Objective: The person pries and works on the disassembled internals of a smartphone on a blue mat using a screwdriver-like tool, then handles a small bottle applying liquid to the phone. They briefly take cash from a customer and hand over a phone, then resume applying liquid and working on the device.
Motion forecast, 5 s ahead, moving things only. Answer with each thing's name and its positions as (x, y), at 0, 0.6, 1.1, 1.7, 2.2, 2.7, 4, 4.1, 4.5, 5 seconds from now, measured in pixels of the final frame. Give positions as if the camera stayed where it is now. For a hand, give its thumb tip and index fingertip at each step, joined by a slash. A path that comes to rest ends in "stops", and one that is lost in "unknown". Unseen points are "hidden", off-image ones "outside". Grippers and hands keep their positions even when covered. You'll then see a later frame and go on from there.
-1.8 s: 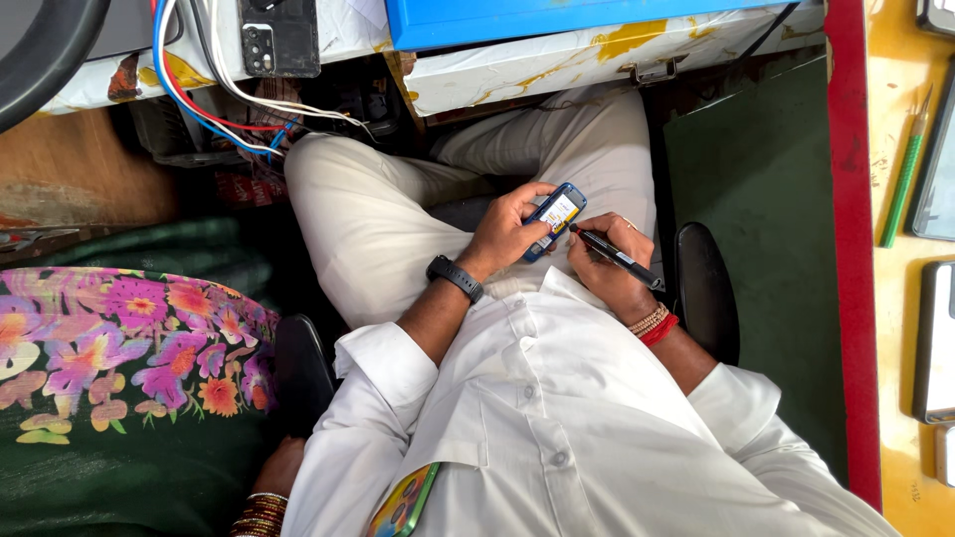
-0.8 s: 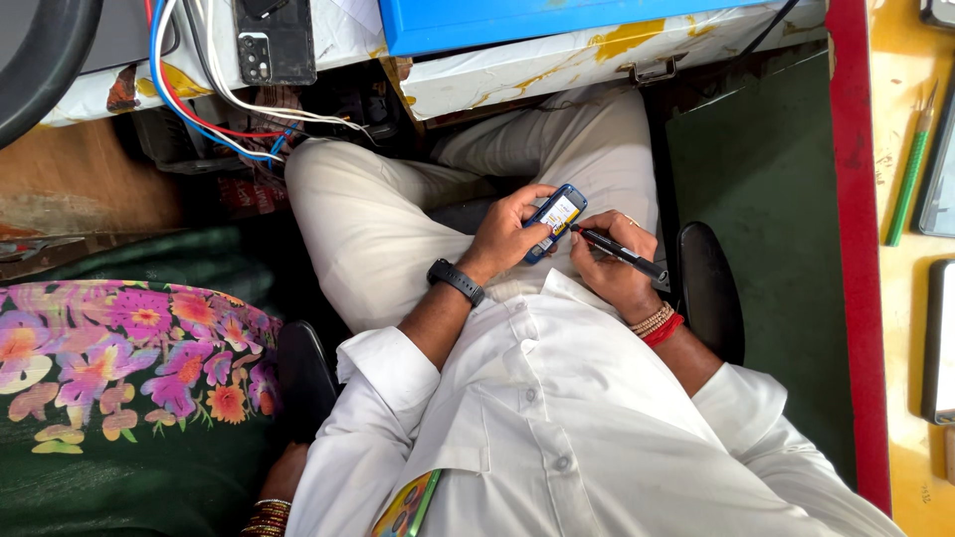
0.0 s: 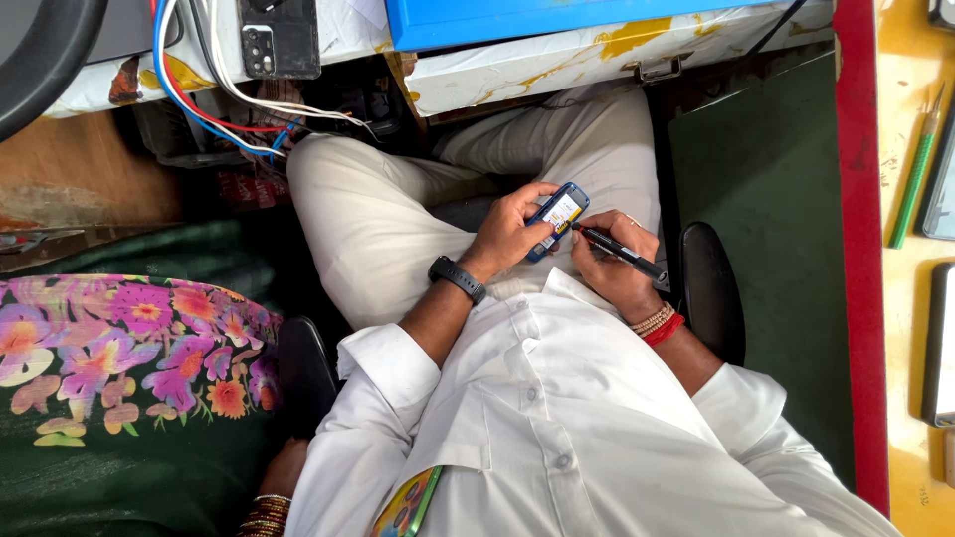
small blue keypad phone: (560, 218) (559, 217) (557, 218) (557, 217) (548, 207) outside hidden hidden hidden hidden
black marker pen: (622, 252) (620, 250) (622, 248) (622, 247) (637, 248) (626, 245) (396, 158) (365, 157) (362, 135) (434, 120)
left hand: (552, 224)/(565, 189) (553, 224)/(565, 187) (552, 223)/(563, 187) (551, 225)/(563, 188) (544, 215)/(553, 175) (68, 275)/outside outside (104, 280)/(145, 233) (379, 205)/(368, 170) (439, 210)/(409, 191)
right hand: (573, 232)/(588, 228) (575, 229)/(589, 225) (577, 228)/(592, 221) (577, 228)/(591, 219) (597, 222)/(609, 212) (601, 216)/(601, 201) (369, 143)/(339, 118) (370, 140)/(305, 110) (374, 176)/(395, 37) (438, 114)/(433, 97)

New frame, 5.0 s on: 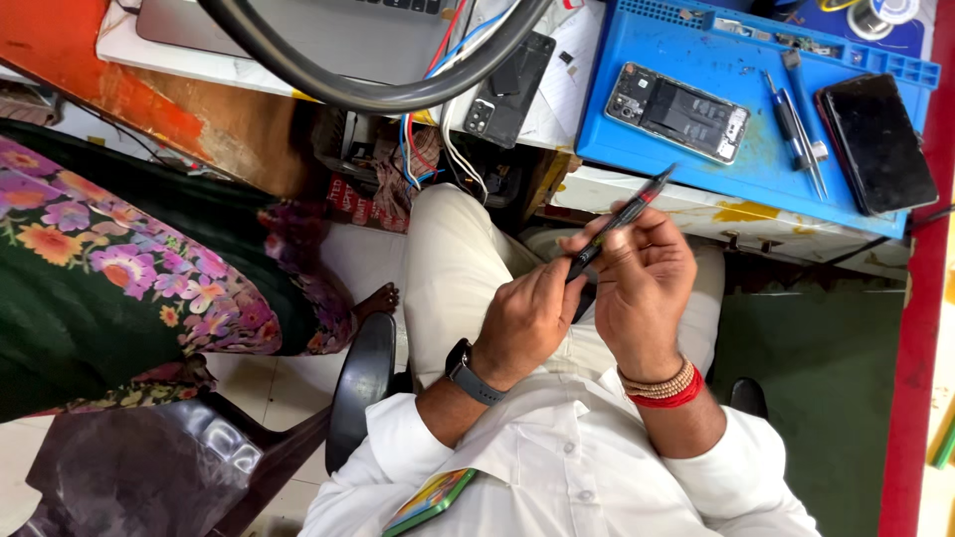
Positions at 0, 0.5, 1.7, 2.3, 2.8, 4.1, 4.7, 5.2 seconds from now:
black marker pen: (618, 224) (600, 269) (480, 13) outside outside outside stops
blue precision screwdriver: (785, 122) (785, 122) (785, 122) (785, 122) (785, 122) (861, 49) (853, 46) (849, 80)
left hand: (581, 285)/(568, 263) (502, 273)/(509, 259) (410, 134)/(399, 131) (442, 38)/(443, 51) (467, 27)/(463, 31) (503, 301)/(487, 271) (503, 295)/(488, 266) (507, 294)/(491, 263)
right hand: (630, 222)/(631, 210) (622, 258)/(604, 247) (739, 394)/(640, 382) (798, 143)/(829, 138) (794, 164)/(810, 164) (834, 46)/outside (832, 42)/outside (827, 78)/(938, 44)

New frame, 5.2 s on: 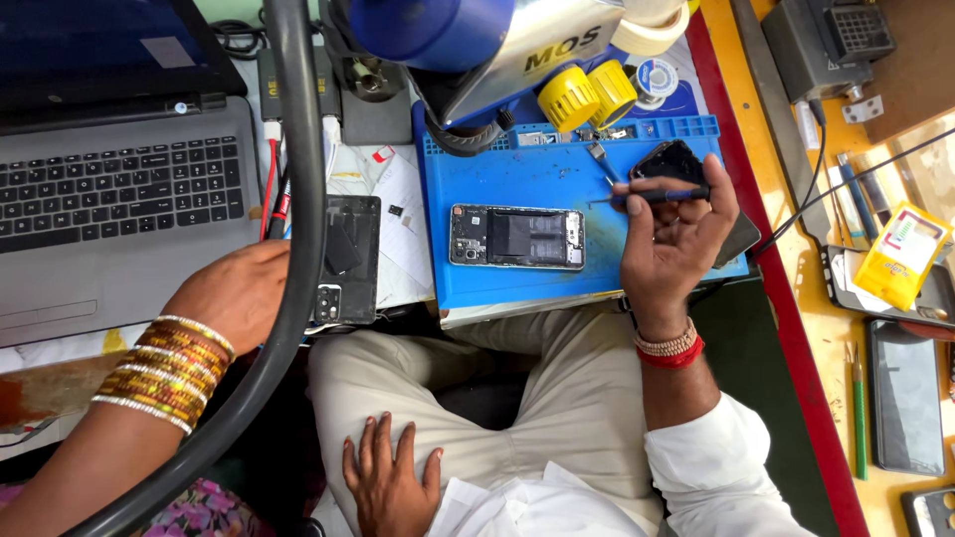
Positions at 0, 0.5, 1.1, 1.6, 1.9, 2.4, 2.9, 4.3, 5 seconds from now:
blue precision screwdriver: (654, 195) (658, 227) (654, 240) (646, 242) (645, 243) (617, 259) (609, 265) (616, 260) (665, 240)
right hand: (635, 199)/(709, 167) (638, 228)/(710, 191) (631, 244)/(695, 201) (622, 248)/(683, 204) (620, 249)/(675, 204) (587, 264)/(616, 227) (608, 252)/(626, 212) (616, 251)/(623, 211) (639, 238)/(714, 198)

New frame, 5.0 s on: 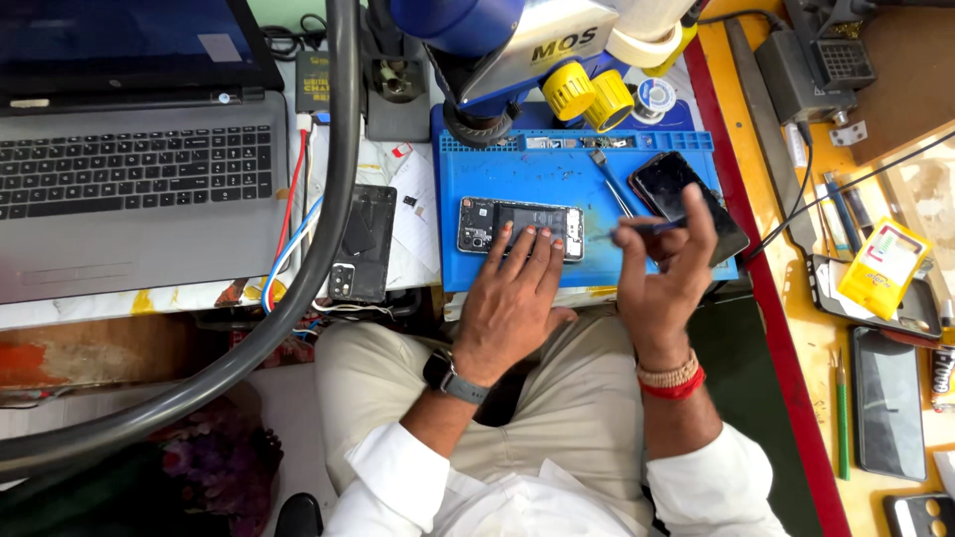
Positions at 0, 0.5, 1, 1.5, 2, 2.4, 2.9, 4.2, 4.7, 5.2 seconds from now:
blue precision screwdriver: (645, 228) (625, 156) (617, 156) (651, 198) (650, 223) (647, 222) (647, 218) (638, 192) (638, 190) (604, 176)
left hand: (576, 318)/(558, 241) (563, 300)/(558, 240) (561, 297)/(555, 240) (561, 299)/(559, 245) (567, 292)/(570, 239) (569, 287)/(576, 238) (566, 278)/(578, 236) (566, 276)/(577, 232) (566, 276)/(577, 233) (567, 289)/(561, 229)
right hand: (623, 230)/(688, 191) (604, 165)/(656, 116) (602, 163)/(642, 119) (629, 201)/(693, 172) (625, 223)/(687, 193) (623, 224)/(682, 192) (622, 219)/(683, 187) (618, 195)/(671, 164) (617, 194)/(671, 157) (595, 176)/(618, 121)

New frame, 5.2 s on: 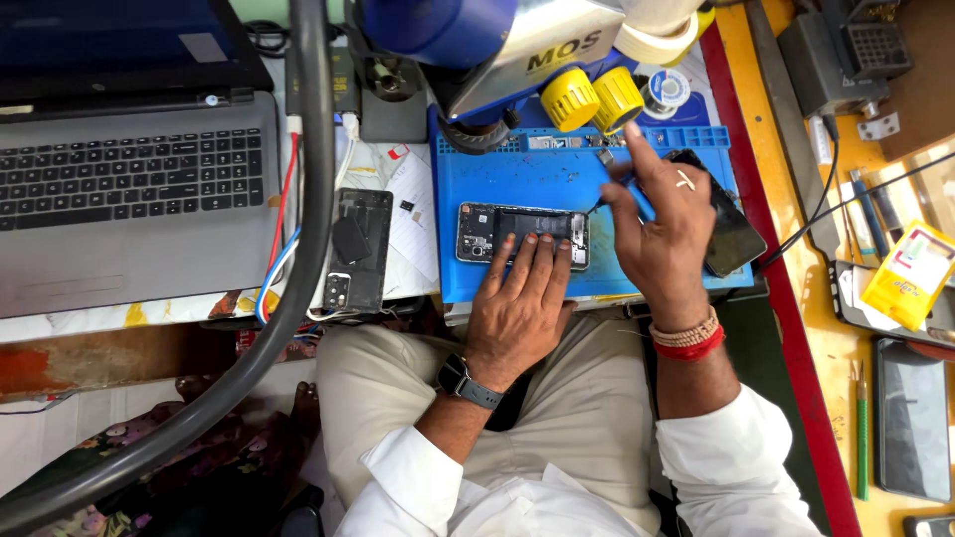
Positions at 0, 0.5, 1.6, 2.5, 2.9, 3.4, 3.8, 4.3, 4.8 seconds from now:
blue precision screwdriver: (612, 191) (607, 200) (604, 189) (611, 160) (618, 163) (568, 237) (518, 227) (547, 214) (505, 206)
left hand: (572, 304)/(566, 243) (568, 313)/(557, 252) (569, 308)/(557, 250) (558, 296)/(552, 244) (558, 295)/(553, 243) (503, 459)/(503, 421) (437, 486)/(403, 432) (430, 470)/(400, 426) (442, 440)/(399, 393)
right hand: (602, 190)/(628, 132) (596, 194)/(621, 142) (587, 196)/(612, 147) (596, 161)/(633, 129) (605, 164)/(647, 133) (548, 241)/(600, 208) (498, 235)/(535, 194) (528, 219)/(572, 192) (486, 214)/(518, 185)

